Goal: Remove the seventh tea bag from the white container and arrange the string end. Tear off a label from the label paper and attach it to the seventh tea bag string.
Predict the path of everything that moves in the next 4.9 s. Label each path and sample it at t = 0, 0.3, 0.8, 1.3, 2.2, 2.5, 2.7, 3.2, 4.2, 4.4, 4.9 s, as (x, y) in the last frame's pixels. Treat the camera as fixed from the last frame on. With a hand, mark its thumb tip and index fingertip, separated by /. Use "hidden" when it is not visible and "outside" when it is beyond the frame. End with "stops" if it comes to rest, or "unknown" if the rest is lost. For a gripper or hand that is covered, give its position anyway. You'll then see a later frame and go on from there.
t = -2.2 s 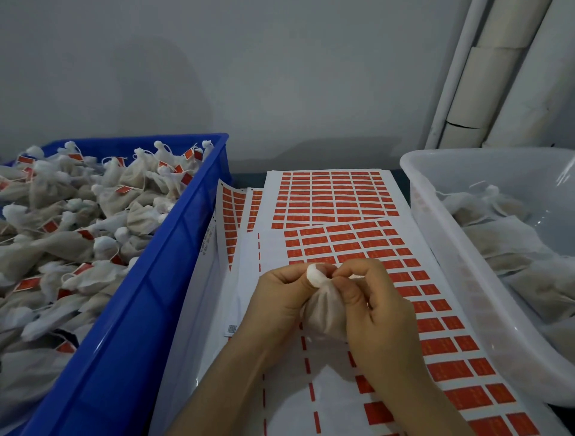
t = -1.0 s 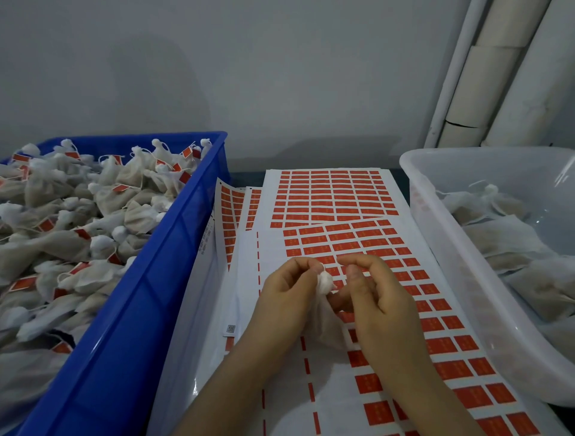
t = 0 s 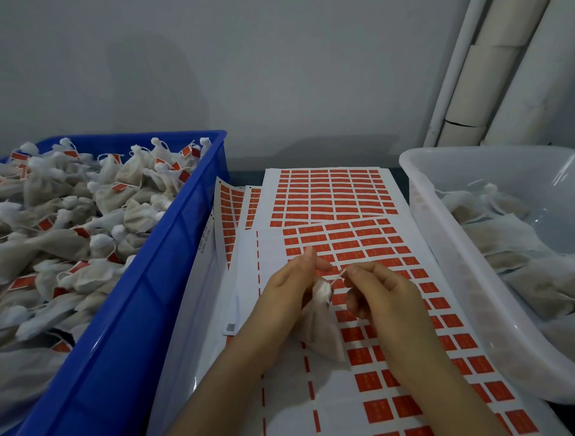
white drawstring tea bag (seventh): (322, 324) (327, 321) (344, 330) (331, 329) (282, 349) (301, 345) (298, 367) (306, 369) (294, 338) stops
left hand: (313, 249)/(334, 258) (344, 267)/(341, 266) (370, 302)/(367, 267) (341, 279)/(341, 281) (330, 279)/(339, 292) (331, 266)/(344, 280) (342, 285)/(352, 297) (351, 291)/(357, 305) (276, 265)/(272, 266) (272, 262)/(267, 263) (270, 265)/(263, 262)
right hand: (347, 267)/(343, 279) (359, 261)/(340, 271) (379, 253)/(371, 265) (375, 253)/(364, 264) (355, 268)/(351, 265) (333, 281)/(332, 271) (351, 270)/(348, 271) (360, 258)/(344, 272) (301, 301)/(328, 248) (300, 303)/(330, 251) (310, 294)/(334, 249)

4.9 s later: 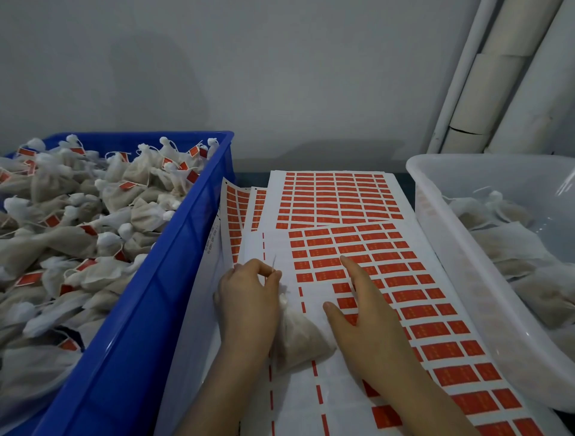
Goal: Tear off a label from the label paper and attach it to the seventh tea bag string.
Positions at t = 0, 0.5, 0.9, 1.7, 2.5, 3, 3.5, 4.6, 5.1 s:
white drawstring tea bag (seventh): (299, 337) (297, 335) (299, 332) (300, 333) (300, 337) (301, 336) (295, 322) (311, 329) (313, 331)
small red sticker label: (313, 277) (313, 277) (313, 277) (322, 264) (318, 268) (324, 267) (369, 254) (339, 256) (334, 260)
partly used sheet of red labels: (343, 301) (347, 297) (338, 324) (333, 342) (332, 351) (331, 324) (351, 324) stops
left hand: (277, 267)/(270, 264) (287, 264)/(285, 268) (285, 260)/(287, 272) (284, 257)/(289, 265) (284, 257)/(289, 264) (280, 255)/(285, 262) (264, 245)/(259, 245) (328, 256)/(340, 248) (329, 257)/(339, 252)
right hand: (317, 297)/(342, 253) (329, 293)/(342, 257) (319, 272)/(328, 247) (301, 277)/(312, 258) (314, 277)/(312, 265) (328, 265)/(326, 265) (382, 250)/(369, 262) (346, 263)/(349, 241) (337, 263)/(347, 243)

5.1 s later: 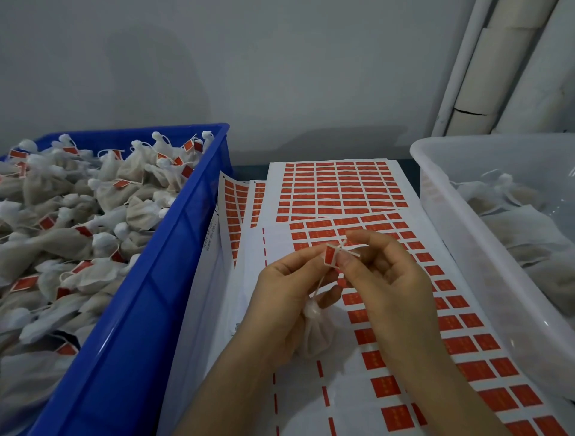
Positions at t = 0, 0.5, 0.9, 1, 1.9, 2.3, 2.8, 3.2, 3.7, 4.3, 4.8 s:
small red sticker label: (333, 256) (339, 255) (342, 255) (338, 253) (340, 256) (343, 248) (346, 246) (338, 244) (340, 248) stops
left hand: (330, 250)/(341, 244) (334, 257)/(353, 252) (350, 264)/(362, 256) (348, 262)/(355, 255) (352, 264)/(345, 239) (341, 255)/(319, 246) (345, 264)/(342, 236) (332, 250)/(337, 240) (333, 246)/(338, 238) (329, 245)/(336, 240) (329, 247)/(336, 251)
right hand: (339, 257)/(348, 235) (351, 255)/(351, 235) (347, 250)/(354, 241) (350, 249)/(352, 240) (350, 249)/(352, 257) (364, 247)/(358, 250) (360, 247)/(354, 249) (342, 257)/(350, 229) (352, 253)/(362, 232) (348, 252)/(369, 250) (349, 249)/(372, 251)

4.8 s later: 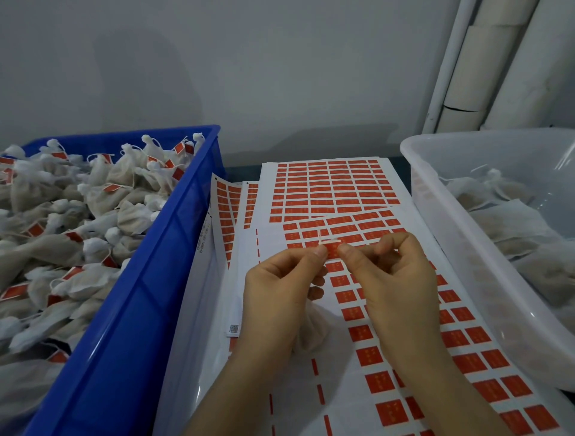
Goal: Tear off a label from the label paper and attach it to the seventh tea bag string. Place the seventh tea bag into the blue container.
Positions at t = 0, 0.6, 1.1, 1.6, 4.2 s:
small red sticker label: (332, 250) (323, 249) (327, 256) (318, 267) hidden
left hand: (320, 246)/(328, 250) (314, 242)/(324, 249) (316, 242)/(325, 244) (320, 259)/(323, 260) (222, 224)/(193, 217)
right hand: (340, 247)/(363, 249) (327, 261)/(326, 249) (338, 256)/(330, 255) (327, 268)/(325, 268) (304, 282)/(294, 284)

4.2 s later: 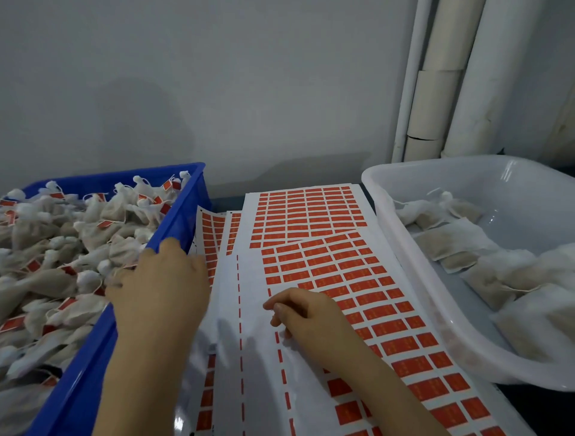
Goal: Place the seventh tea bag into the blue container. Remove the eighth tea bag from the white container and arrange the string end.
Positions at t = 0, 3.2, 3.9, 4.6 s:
white drawstring tea bag (eighth): hidden (314, 276) (292, 290) (303, 304)
left hand: (199, 252)/(175, 247) (312, 256)/(308, 238) (312, 279)/(310, 266) (310, 274)/(311, 270)
right hand: (273, 300)/(263, 302) (344, 263)/(334, 261) (287, 276)/(301, 267) (316, 259)/(318, 262)

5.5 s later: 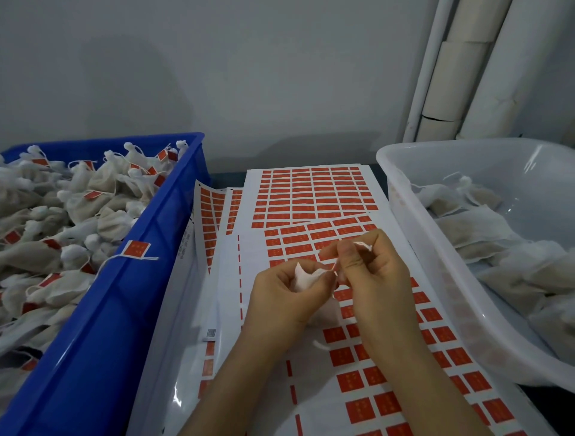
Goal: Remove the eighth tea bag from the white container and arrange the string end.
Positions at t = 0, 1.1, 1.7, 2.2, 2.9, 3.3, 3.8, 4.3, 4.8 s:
white drawstring tea bag (eighth): (319, 297) (291, 272) (298, 274) (294, 279) (297, 258) (280, 258) (287, 274) (293, 272) (294, 266)
left hand: (335, 267)/(330, 273) (313, 251)/(311, 249) (323, 262)/(324, 253) (321, 264)/(319, 263) (293, 247)/(310, 267) (293, 245)/(303, 260) (300, 280)/(298, 275) (290, 286)/(286, 266) (277, 253)/(269, 253)
right hand: (347, 243)/(336, 247) (314, 265)/(310, 260) (326, 261)/(328, 259) (331, 262)/(332, 259) (301, 274)/(300, 268) (303, 279)/(304, 281) (303, 294)/(303, 285) (291, 288)/(288, 277) (294, 285)/(299, 275)

